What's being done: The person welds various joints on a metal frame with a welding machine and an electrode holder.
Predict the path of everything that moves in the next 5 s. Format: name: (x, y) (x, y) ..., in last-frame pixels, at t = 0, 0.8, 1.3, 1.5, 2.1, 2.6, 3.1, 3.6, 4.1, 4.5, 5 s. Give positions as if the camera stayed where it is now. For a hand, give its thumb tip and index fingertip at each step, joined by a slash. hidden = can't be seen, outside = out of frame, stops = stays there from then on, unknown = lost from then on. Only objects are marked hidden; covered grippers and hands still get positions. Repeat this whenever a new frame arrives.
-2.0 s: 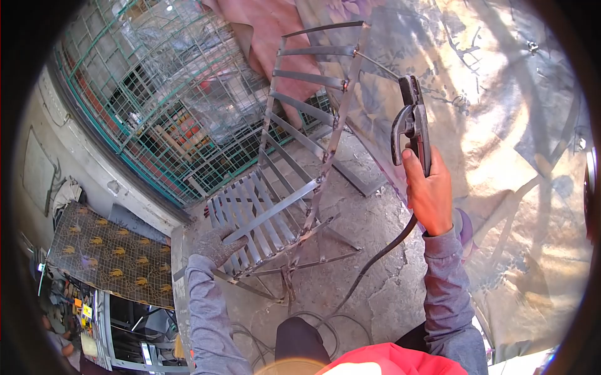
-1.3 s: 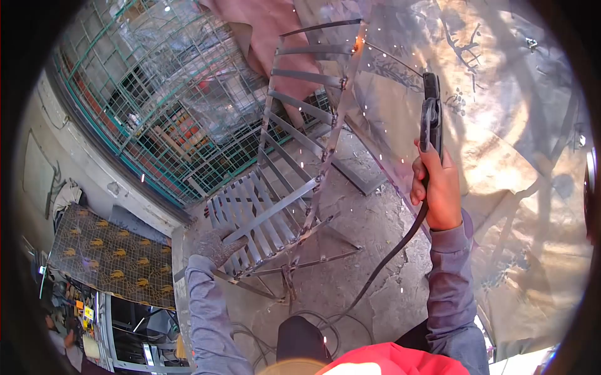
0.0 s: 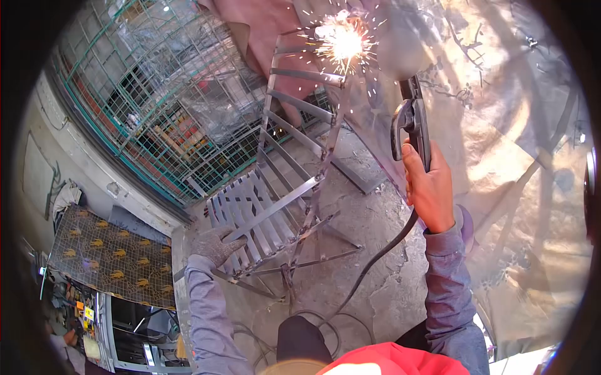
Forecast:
right hand: (406, 147)/(406, 153) (408, 145)/(407, 149) (404, 146)/(406, 147) (402, 146)/(404, 150) (405, 145)/(406, 147) (402, 144)/(406, 149) (401, 146)/(405, 147) stops

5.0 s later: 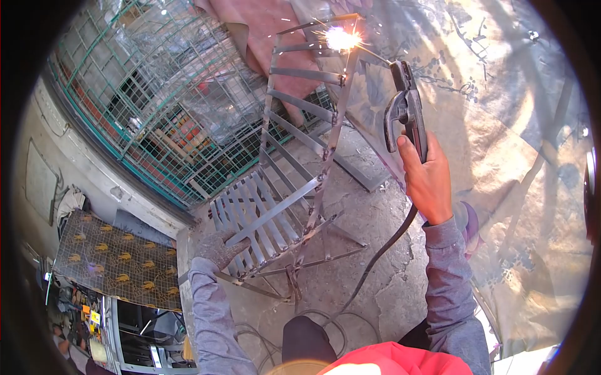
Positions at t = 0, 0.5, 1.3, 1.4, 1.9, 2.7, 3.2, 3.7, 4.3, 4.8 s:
black electrode holder with welding rod: (409, 111) (409, 110) (408, 108) (408, 107) (407, 104) (403, 107) (407, 105) (408, 105) (403, 104) (442, 101)
right hand: (402, 140)/(406, 142) (402, 139)/(406, 140) (400, 137)/(406, 138) (400, 137)/(405, 138) (399, 133)/(405, 135) (395, 136)/(400, 138) (398, 133)/(402, 136) (399, 132)/(403, 136) (395, 130)/(400, 131) (433, 121)/(429, 136)

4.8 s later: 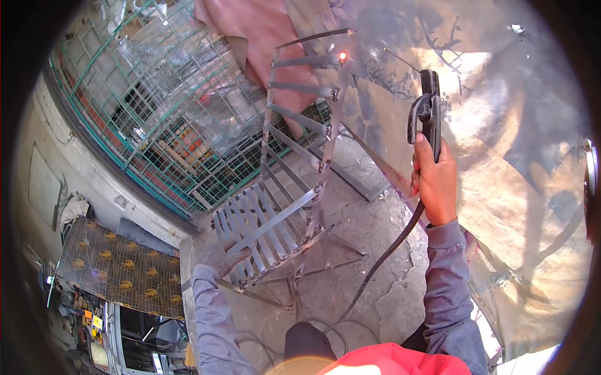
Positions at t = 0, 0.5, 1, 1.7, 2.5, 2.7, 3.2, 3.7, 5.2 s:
black electrode holder with welding rod: (429, 115) (433, 111) (402, 104) (420, 106) (408, 115) (404, 126) (418, 219) (417, 274) (387, 271)
slatted metal chair frame: (290, 190) (289, 188) (290, 190) (282, 191) (282, 203) (286, 205) (285, 208) (264, 216) (247, 242)
left hand: (251, 254)/(240, 247) (246, 252)/(239, 242) (252, 251)/(242, 246) (248, 250)/(236, 249) (245, 250)/(235, 251) (243, 250)/(234, 249) (247, 251)/(236, 243) (240, 253)/(232, 247) (243, 244)/(238, 238)
right hand: (420, 135)/(418, 150) (428, 132)/(423, 139) (404, 131)/(404, 122) (421, 127)/(416, 125) (409, 135)/(404, 135) (405, 141)/(400, 141) (416, 240)/(420, 236) (414, 295)/(420, 285) (393, 288)/(398, 275)

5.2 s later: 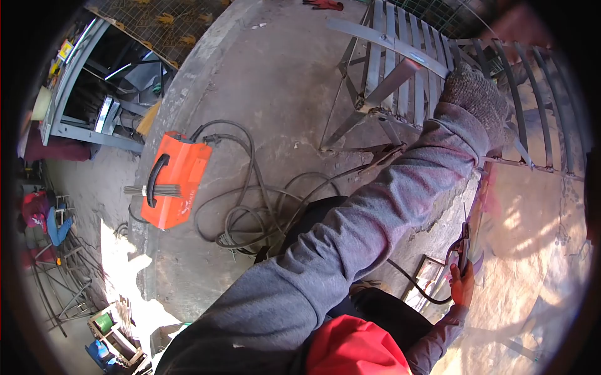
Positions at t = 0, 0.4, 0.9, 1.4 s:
black electrode holder with welding rod: (462, 248) (463, 258) (464, 269) (464, 267)
slatted metal chair frame: (437, 84) (464, 131) stops
left hand: (514, 139)/(510, 121) (503, 274)/(503, 262) (444, 372)/(464, 366) outside/(465, 368)
right hand: (454, 266)/(461, 259) (454, 274)/(462, 267) (454, 286)/(462, 279) (454, 284)/(462, 278)

